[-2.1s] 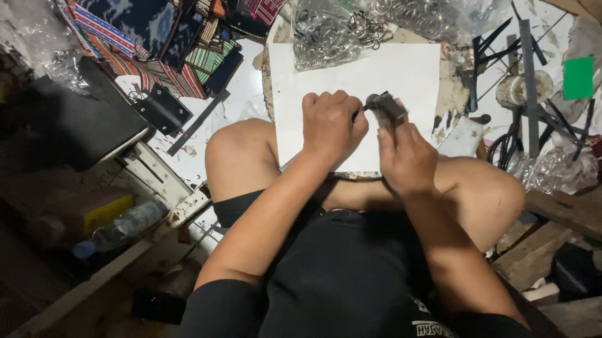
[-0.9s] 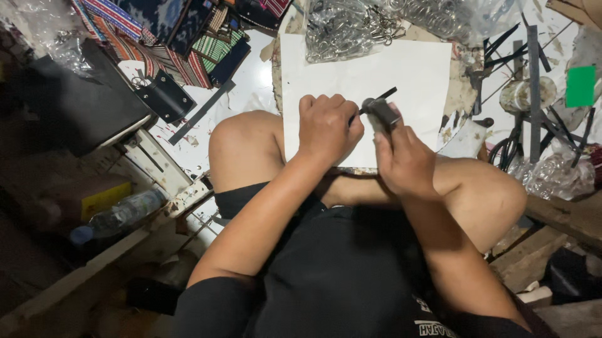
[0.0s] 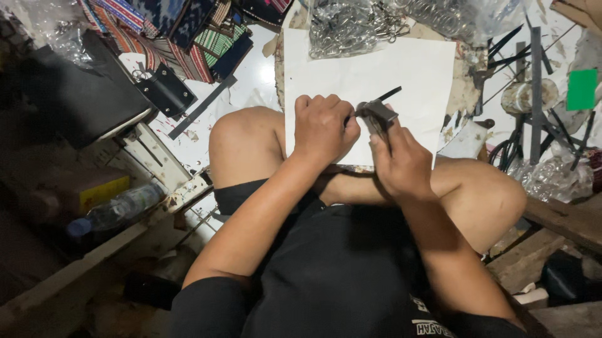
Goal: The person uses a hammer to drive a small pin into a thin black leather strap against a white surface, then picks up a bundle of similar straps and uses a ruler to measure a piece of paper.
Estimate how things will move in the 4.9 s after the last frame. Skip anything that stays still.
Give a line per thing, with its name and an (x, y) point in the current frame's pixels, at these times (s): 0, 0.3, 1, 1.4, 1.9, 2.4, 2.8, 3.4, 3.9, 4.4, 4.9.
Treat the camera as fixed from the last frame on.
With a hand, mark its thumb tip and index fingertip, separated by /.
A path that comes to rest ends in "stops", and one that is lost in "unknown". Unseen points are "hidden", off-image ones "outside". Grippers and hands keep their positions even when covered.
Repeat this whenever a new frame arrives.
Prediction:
hammer with wooden handle: (379, 122) (407, 109) (390, 113) (386, 116) (383, 113) (395, 110) (401, 107) (393, 112) (382, 117) (374, 120) (374, 120)
thin black leather strap: (360, 112) (379, 99) (391, 93) (389, 93) (387, 93) (397, 89) (404, 85) (397, 89) (389, 93) stops
left hand: (352, 124)/(349, 123) (372, 110)/(369, 111) (366, 112)/(364, 113) (360, 119)/(357, 118) (353, 122)/(350, 122) (364, 113)/(362, 115) (368, 113)/(363, 113) (362, 117)/(358, 117) (358, 119)/(356, 117) (353, 121)/(350, 119) (347, 122)/(345, 122)
right hand: (371, 140)/(379, 120) (398, 123)/(409, 101) (383, 133)/(398, 102) (374, 134)/(384, 126) (377, 135)/(391, 103) (382, 131)/(390, 112) (392, 127)/(401, 109) (383, 131)/(391, 117) (376, 138)/(390, 109) (370, 141)/(382, 111) (370, 142)/(381, 111)

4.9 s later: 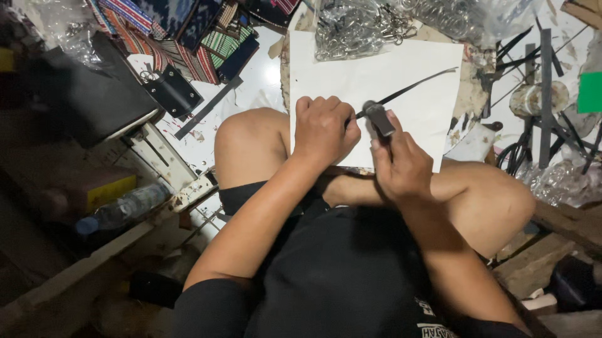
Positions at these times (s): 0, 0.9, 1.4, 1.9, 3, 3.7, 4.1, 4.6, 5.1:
hammer with wooden handle: (379, 124) (395, 121) (391, 118) (386, 124) (371, 129) (369, 130) (363, 134) (394, 148) (397, 152)
thin black leather strap: (391, 97) (410, 93) (411, 89) (403, 91) (403, 84) (398, 83) (403, 79) (379, 71) (390, 148)
left hand: (352, 126)/(350, 125) (370, 123)/(365, 122) (359, 123)/(357, 123) (355, 128)/(351, 128) (347, 133)/(344, 131) (344, 143)/(362, 88) (341, 148)/(362, 86) (340, 134)/(349, 100) (325, 158)/(346, 137)
right hand: (374, 145)/(386, 115) (389, 139)/(405, 109) (386, 139)/(400, 111) (377, 142)/(391, 113) (365, 152)/(375, 119) (364, 154)/(374, 122) (361, 158)/(370, 127) (394, 163)/(411, 143) (428, 168)/(427, 151)

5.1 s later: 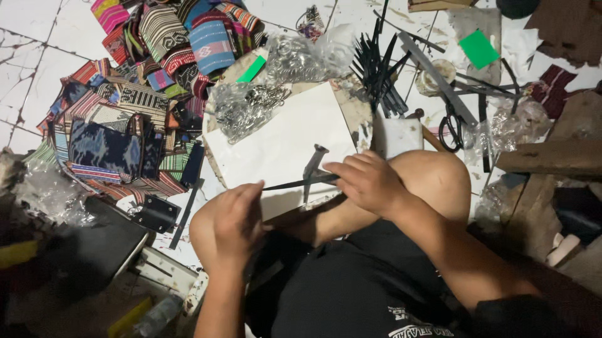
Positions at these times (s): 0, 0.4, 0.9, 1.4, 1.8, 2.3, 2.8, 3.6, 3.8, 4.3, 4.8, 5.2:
thin black leather strap: (299, 183) (362, 154) (380, 100) hidden hidden hidden hidden hidden hidden hidden hidden hidden
left hand: (260, 214)/(260, 192) (230, 196)/(227, 190) (219, 226)/(202, 214) (222, 208)/(208, 203) (219, 210)/(206, 205) stops
right hand: (335, 183)/(327, 171) (364, 157)/(357, 151) (379, 127)/(385, 119) (390, 134)/(395, 126) (387, 130)/(392, 122) (385, 133)/(390, 125) (384, 131)/(389, 124) (387, 126)/(391, 121) (389, 127)/(393, 123) (394, 126)/(397, 126) (392, 127)/(397, 127) (389, 126)/(393, 124)

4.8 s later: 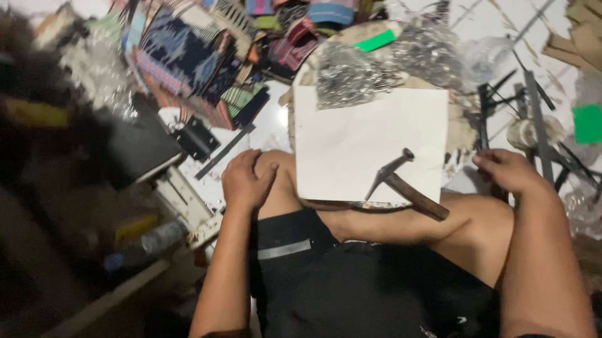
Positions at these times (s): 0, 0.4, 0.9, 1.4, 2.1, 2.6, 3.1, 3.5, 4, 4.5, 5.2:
hammer with wooden handle: (406, 190) (406, 190) (406, 190) (411, 178) (446, 166) stops
thin dark leather strap with grey side: (281, 250) (281, 250) (281, 250) (291, 216) (352, 206) (323, 177) (306, 177) (310, 173) (317, 172) stops
left hand: (275, 170)/(261, 157) (275, 169)/(262, 157) (281, 194)/(270, 185) (288, 233)/(290, 226) (348, 224)/(350, 215) (268, 197)/(271, 192) (364, 193)/(361, 166) (368, 178)/(372, 162) (372, 165)/(368, 152) (374, 167)/(372, 156) (375, 168)/(372, 157)
right hand: (477, 163)/(478, 164) (474, 161)/(475, 160) (495, 147)/(497, 137) (403, 191)/(404, 170) (365, 210)/(358, 203) (385, 166)/(380, 158) (368, 169)/(365, 162) (374, 169)/(372, 161) (391, 160)/(387, 149) (377, 157)/(371, 147) (429, 159)/(434, 154)

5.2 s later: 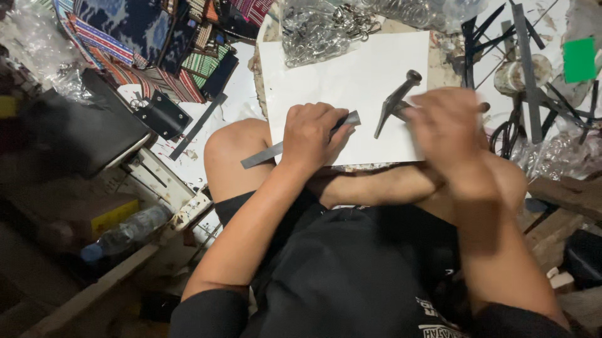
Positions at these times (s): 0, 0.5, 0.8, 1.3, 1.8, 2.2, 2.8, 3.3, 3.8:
hammer with wooden handle: (410, 111) (410, 111) (410, 111) (410, 111) (410, 111) (410, 111) (410, 111) (416, 110) (388, 111)
thin dark leather strap with grey side: (293, 144) (293, 147) (296, 147) (296, 145) (297, 145) (299, 145) (298, 143) (305, 149) (308, 149)
left hand: (350, 131)/(346, 119) (350, 133)/(349, 125) (351, 129)/(349, 119) (350, 123)/(349, 122) (351, 120)/(349, 119) (352, 119)/(349, 121) (351, 115)/(344, 125) (359, 119)/(355, 118) (362, 117)/(359, 116)
right hand: (407, 116)/(412, 110) (358, 113)/(363, 116) (395, 94)/(404, 84) (358, 121)/(359, 115) (361, 117)/(361, 117) (361, 114)/(361, 115) (361, 112)/(360, 112) (412, 126)/(423, 113) (380, 129)/(395, 104)

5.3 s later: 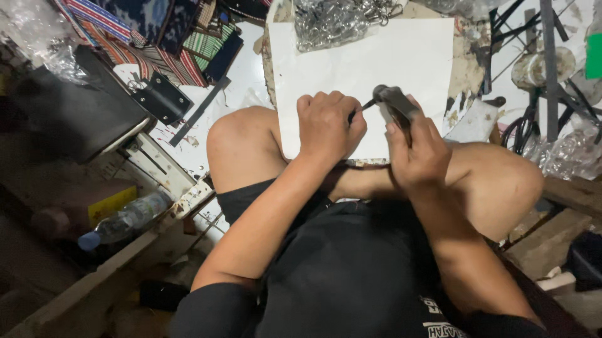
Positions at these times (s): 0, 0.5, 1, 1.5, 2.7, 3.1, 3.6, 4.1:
hammer with wooden handle: (398, 110) (387, 113) (398, 102) (396, 102) (392, 105) (384, 110) (387, 108) (395, 103)
left hand: (359, 119)/(357, 119) (354, 123)/(352, 121) (368, 109)/(367, 109) (362, 112)/(361, 111) stops

